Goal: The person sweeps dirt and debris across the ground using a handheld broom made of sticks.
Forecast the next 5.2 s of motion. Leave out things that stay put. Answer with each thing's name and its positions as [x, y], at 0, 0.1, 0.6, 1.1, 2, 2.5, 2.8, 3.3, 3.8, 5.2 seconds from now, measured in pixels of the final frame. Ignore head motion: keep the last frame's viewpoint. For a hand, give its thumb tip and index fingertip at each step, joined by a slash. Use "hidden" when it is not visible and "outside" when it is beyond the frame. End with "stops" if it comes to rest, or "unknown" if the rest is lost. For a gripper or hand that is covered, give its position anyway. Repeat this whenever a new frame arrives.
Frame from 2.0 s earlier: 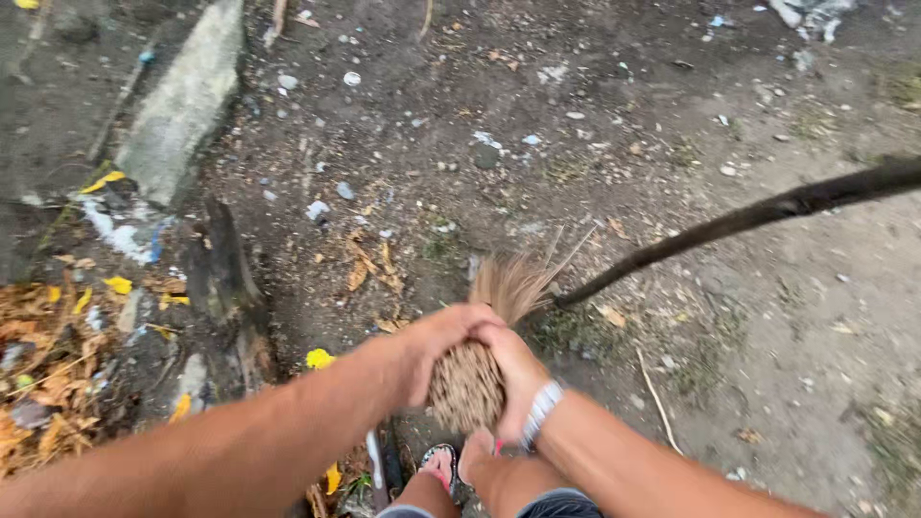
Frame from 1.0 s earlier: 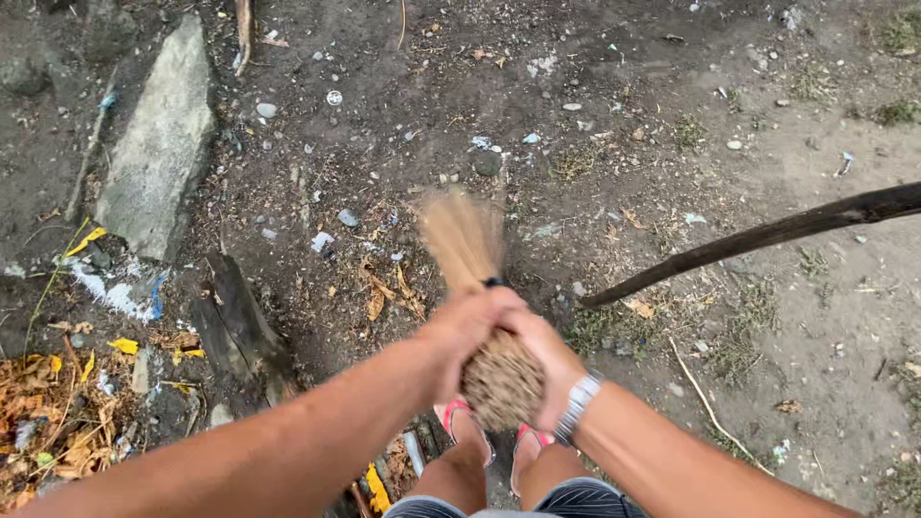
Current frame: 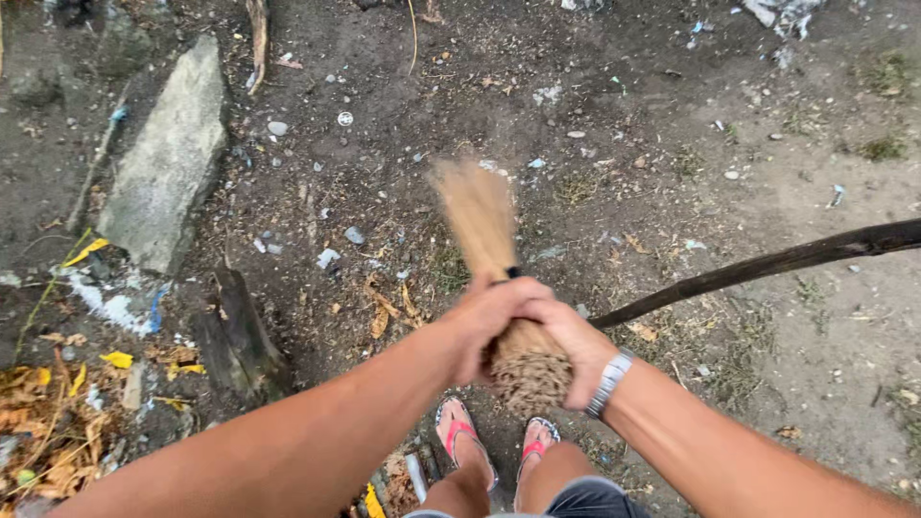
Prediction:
stick broom: [507, 285] [532, 291] [496, 236] [527, 192] [380, 223] [303, 215] [303, 260] [353, 191] [395, 91] outside
left hand: [546, 294]/[515, 288] [559, 294]/[546, 300] [535, 238]/[505, 246] [547, 187]/[560, 203] [391, 218]/[407, 232] [320, 221]/[341, 229] [308, 243]/[327, 251] [358, 187]/[376, 199] [402, 97]/[416, 104] outside
right hand: [507, 308]/[483, 329] [523, 301]/[502, 314] [500, 260]/[493, 254] [519, 206]/[522, 203] [365, 222]/[363, 225] [297, 226]/[278, 231] [285, 247]/[270, 273] [338, 193]/[336, 190] [391, 94]/[386, 93] outside

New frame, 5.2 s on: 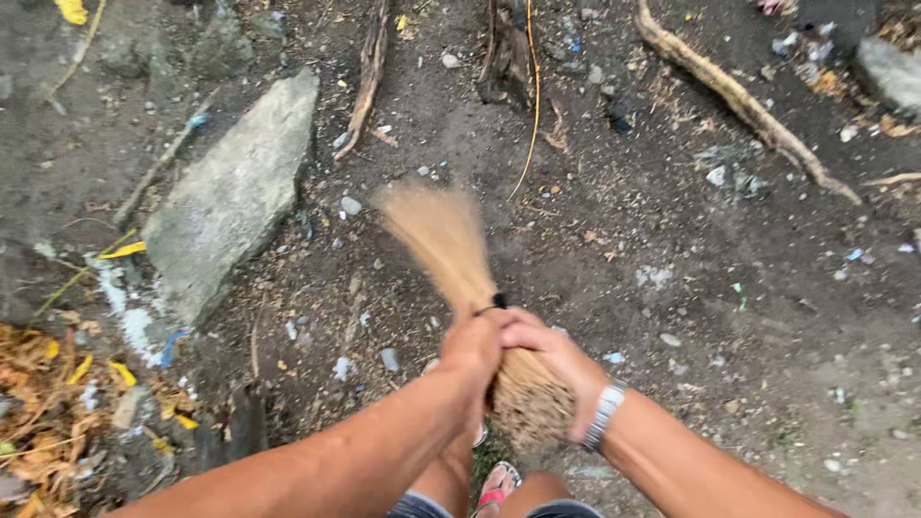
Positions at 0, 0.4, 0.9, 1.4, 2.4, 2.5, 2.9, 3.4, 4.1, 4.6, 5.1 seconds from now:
stick broom: [486, 314] [483, 267] [592, 176] [485, 175] [334, 177] [320, 204] [270, 220] [297, 289] [374, 468] outside outside
left hand: [502, 312]/[499, 308] [493, 260]/[505, 273] [590, 175]/[594, 169] [495, 176]/[521, 171] [341, 176]/[351, 172] [331, 197]/[343, 192] [266, 212]/[274, 213] [304, 278]/[318, 266] [366, 444]/[381, 427] outside outside
right hand: [500, 334]/[483, 322] [479, 276]/[475, 271] [588, 189]/[578, 182] [505, 173]/[491, 179] [313, 188]/[313, 197] [290, 206]/[293, 223] [274, 215]/[270, 227] [292, 290]/[307, 304] [368, 461]/[388, 475] outside outside

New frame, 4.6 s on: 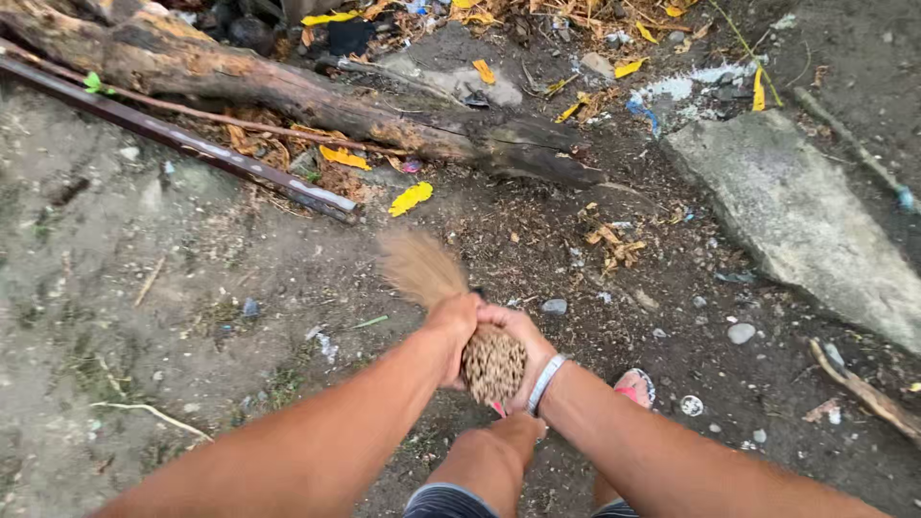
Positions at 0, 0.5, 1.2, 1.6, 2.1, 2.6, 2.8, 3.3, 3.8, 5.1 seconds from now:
stick broom: [463, 314] [436, 267] [530, 271] [663, 283] [792, 263] [882, 239] outside [824, 146] [795, 73] [814, 2]
left hand: [480, 307]/[490, 321] [453, 260]/[459, 263] [547, 263]/[557, 279] [674, 270]/[684, 294] [807, 251]/[805, 270] outside outside [834, 113]/[834, 127] [809, 49]/[816, 69] [824, 3]/[817, 15]
right hand: [473, 308]/[454, 330] [448, 272]/[429, 276] [546, 267]/[524, 282] [673, 281]/[645, 294] [821, 252]/[797, 276] [917, 221]/[898, 237] outside [820, 109]/[800, 124] [785, 52]/[760, 66] outside/[821, 21]

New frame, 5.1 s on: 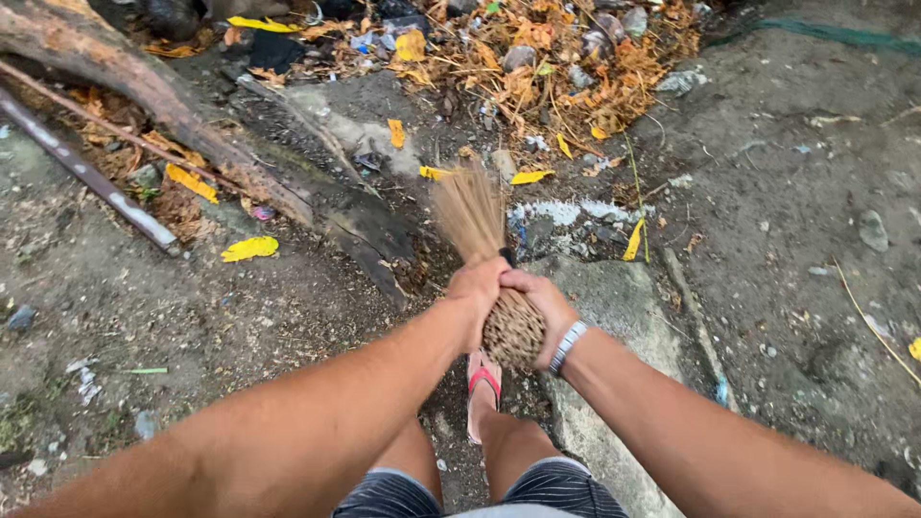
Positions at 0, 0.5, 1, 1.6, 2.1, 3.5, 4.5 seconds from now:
stick broom: [492, 266] [489, 305] [446, 398] outside outside outside outside
left hand: [504, 269]/[506, 274] [499, 284]/[510, 298] [457, 360]/[470, 382] outside outside outside outside
right hand: [501, 274]/[484, 292] [485, 292]/[478, 311] [429, 381]/[415, 405] outside outside outside outside

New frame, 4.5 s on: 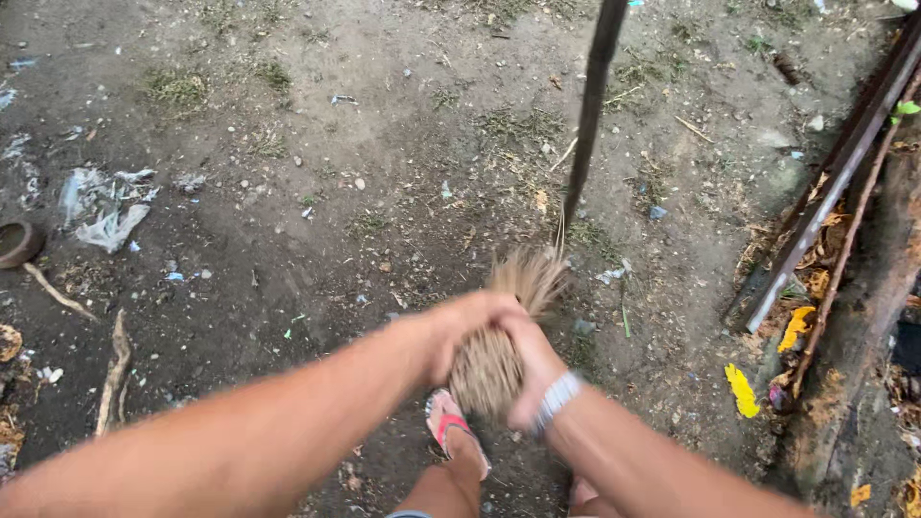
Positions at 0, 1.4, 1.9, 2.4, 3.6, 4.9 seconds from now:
stick broom: [502, 331] [432, 37] outside outside outside outside
left hand: [522, 316]/[523, 349] [463, 10]/[462, 37] outside outside outside outside
right hand: [491, 314]/[463, 325] [433, 25]/[409, 24] outside outside outside outside

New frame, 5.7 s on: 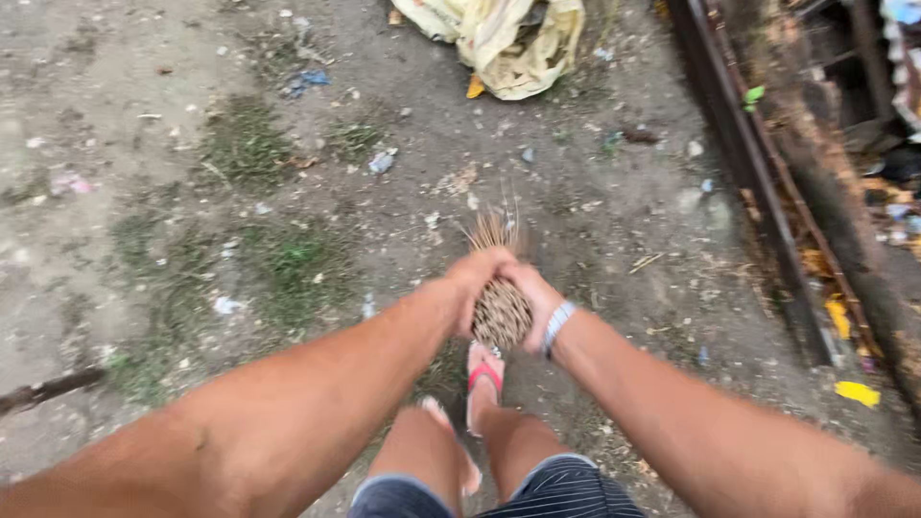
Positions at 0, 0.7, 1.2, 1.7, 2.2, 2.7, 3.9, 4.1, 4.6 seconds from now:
stick broom: [498, 285] [423, 149] [418, 45] outside outside outside outside outside outside
left hand: [524, 265]/[526, 285] [438, 131]/[444, 153] [434, 20]/[441, 48] outside outside outside outside outside outside
right hand: [492, 265]/[474, 277] [414, 148]/[396, 161] [413, 48]/[394, 56] outside outside outside outside outside outside

